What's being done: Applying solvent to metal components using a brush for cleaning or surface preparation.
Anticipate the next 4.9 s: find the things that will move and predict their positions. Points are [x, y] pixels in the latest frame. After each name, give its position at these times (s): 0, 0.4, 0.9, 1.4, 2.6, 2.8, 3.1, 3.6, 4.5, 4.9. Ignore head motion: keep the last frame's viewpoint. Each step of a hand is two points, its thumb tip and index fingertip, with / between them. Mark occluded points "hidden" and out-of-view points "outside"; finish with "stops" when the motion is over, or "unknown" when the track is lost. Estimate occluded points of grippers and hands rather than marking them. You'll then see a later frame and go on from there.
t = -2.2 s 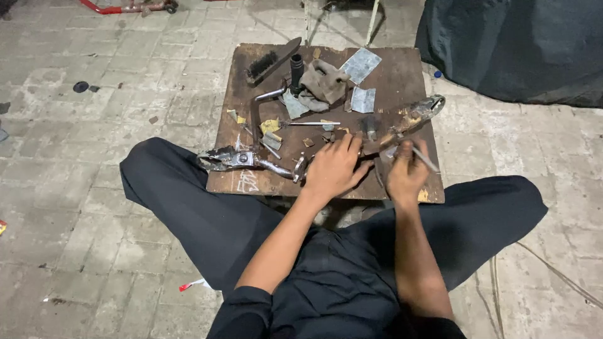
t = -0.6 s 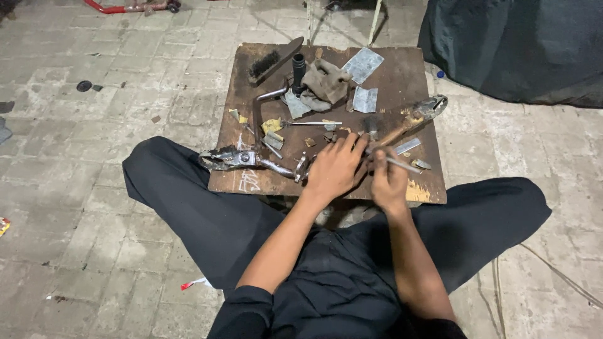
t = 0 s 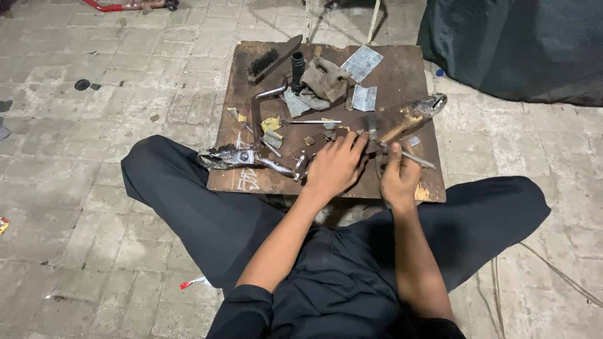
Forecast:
thin gray metal hand tool: [412, 157] [411, 157] [398, 162] [398, 165] [398, 164] [398, 165] [398, 166] [397, 166] [403, 163] [405, 161]
right hand: [397, 147]/[384, 158] [397, 145]/[384, 155] [387, 148]/[376, 160] stops

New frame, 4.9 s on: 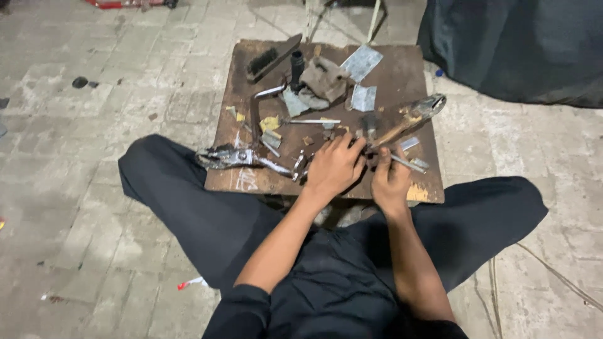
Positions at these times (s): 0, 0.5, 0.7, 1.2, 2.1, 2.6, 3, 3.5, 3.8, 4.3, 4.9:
thin gray metal hand tool: [403, 161] [402, 156] [407, 153] [408, 146] [411, 145] [411, 149] [401, 151] [406, 156] [393, 169] [384, 179] [393, 176]
left hand: [360, 156]/[360, 144] [360, 158]/[358, 144] [359, 157]/[357, 142] [355, 152]/[353, 138] [352, 148]/[351, 138] [354, 151]/[354, 135] [354, 153]/[355, 133] [351, 156]/[352, 141] stops
right hand: [384, 148]/[375, 156] [382, 145]/[376, 152] [383, 143]/[379, 151] [391, 135]/[383, 144] [392, 135]/[383, 144] [390, 137]/[382, 145] [376, 140]/[381, 130] [378, 141]/[378, 145] [372, 146]/[372, 150] [359, 156]/[361, 159] [374, 152]/[369, 157]

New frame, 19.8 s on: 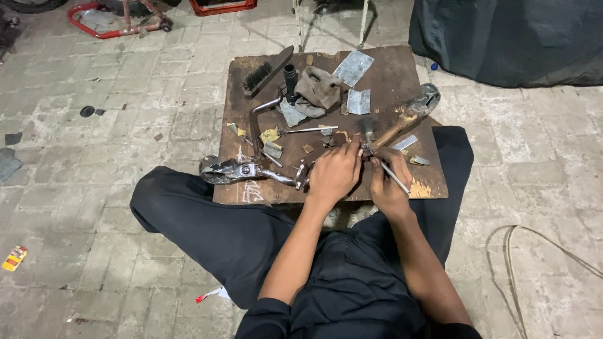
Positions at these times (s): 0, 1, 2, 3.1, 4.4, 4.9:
left hand: [358, 153]/[355, 140] [362, 153]/[357, 138] [364, 158]/[361, 153] [362, 158]/[360, 152] stops

